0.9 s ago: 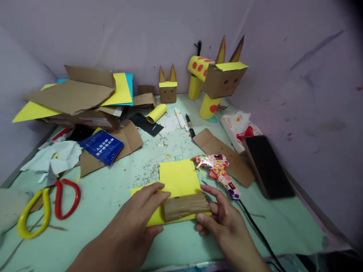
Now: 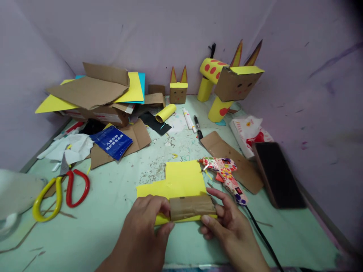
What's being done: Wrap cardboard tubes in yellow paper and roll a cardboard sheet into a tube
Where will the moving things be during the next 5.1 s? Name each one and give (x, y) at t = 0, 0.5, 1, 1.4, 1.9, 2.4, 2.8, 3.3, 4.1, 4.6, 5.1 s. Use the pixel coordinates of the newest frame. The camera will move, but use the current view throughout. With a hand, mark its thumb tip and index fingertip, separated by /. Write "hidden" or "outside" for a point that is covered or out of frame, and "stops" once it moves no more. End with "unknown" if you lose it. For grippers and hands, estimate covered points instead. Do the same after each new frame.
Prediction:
colorful patterned glue gun: (223, 172) (223, 172) (223, 172) (223, 172) (223, 172) (223, 172) (223, 172) (223, 172) (223, 172) (223, 169) (263, 168)
left hand: (162, 220)/(167, 215) (165, 216)/(162, 227) (170, 224)/(168, 222) (170, 221)/(166, 227) (170, 221)/(163, 230) (180, 216)/(162, 224) (181, 219)/(178, 194) (185, 214)/(188, 196) (185, 210)/(191, 197) (183, 210)/(189, 197) (182, 209)/(189, 197)
right hand: (200, 210)/(206, 191) (199, 211)/(204, 192) (200, 214)/(205, 193) (201, 214)/(204, 193) (202, 214)/(205, 194) (202, 215)/(205, 193) (202, 213)/(204, 192) (203, 212)/(203, 191) (206, 218)/(206, 204) (231, 183)/(234, 177) (246, 185)/(242, 186)

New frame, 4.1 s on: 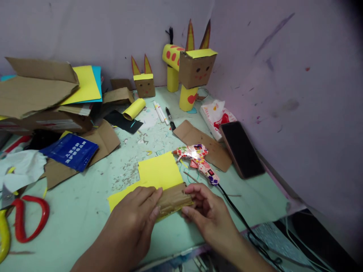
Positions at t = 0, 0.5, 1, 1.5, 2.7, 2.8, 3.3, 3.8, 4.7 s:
colorful patterned glue gun: (197, 157) (197, 157) (226, 149) (184, 147) (228, 199) (223, 189) (202, 181) (215, 245) (175, 263)
left hand: (158, 208)/(165, 192) (157, 208)/(164, 193) (156, 207)/(164, 193) (158, 211)/(164, 194) (159, 212)/(162, 193) (159, 212)/(162, 194) (153, 214)/(168, 192) (152, 213)/(166, 194) (152, 211)/(168, 195)
right hand: (183, 209)/(182, 195) (202, 169)/(206, 162) (212, 168)/(211, 169) (178, 171)/(176, 164) (216, 214)/(209, 203) (207, 208)/(202, 195) (190, 197)/(190, 185) (212, 252)/(204, 210) (192, 260)/(175, 226)

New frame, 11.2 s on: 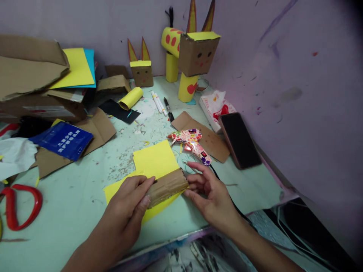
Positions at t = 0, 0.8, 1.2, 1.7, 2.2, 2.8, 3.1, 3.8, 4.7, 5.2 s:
left hand: (149, 197)/(159, 182) (149, 203)/(158, 188) (149, 204)/(157, 186) (151, 203)/(158, 187) (149, 204)/(156, 188) (150, 203)/(154, 187) (150, 202)/(156, 187) (136, 213)/(140, 219) (136, 206)/(135, 216) (135, 211)/(142, 205)

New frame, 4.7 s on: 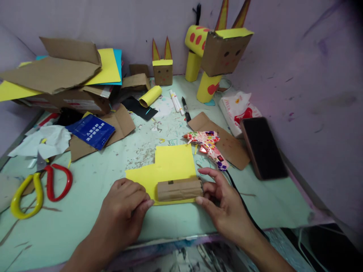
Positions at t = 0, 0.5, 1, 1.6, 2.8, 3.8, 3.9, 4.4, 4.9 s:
brown cardboard tube: (179, 190) (179, 189) (180, 189) (182, 191) (182, 194) (187, 188) (187, 191) (180, 187) (181, 189)
notched yellow paper sheet: (168, 174) (168, 173) (168, 171) (169, 171) (174, 174) (180, 172) (179, 174) (172, 176) (172, 176)
left hand: (150, 198)/(148, 208) (149, 203)/(156, 198) (180, 197)/(177, 185) (178, 199)/(179, 190) (172, 177)/(176, 170) (175, 192)/(188, 188) (173, 193)/(189, 188) (170, 199)/(182, 195) (172, 200)/(184, 192)
right hand: (197, 196)/(197, 174) (196, 193)/(199, 170) (197, 193)/(200, 171) (197, 209)/(197, 179) (189, 203)/(181, 188) (195, 199)/(195, 185) (195, 197)/(194, 185) (192, 186)/(188, 180) (198, 194)/(204, 170)

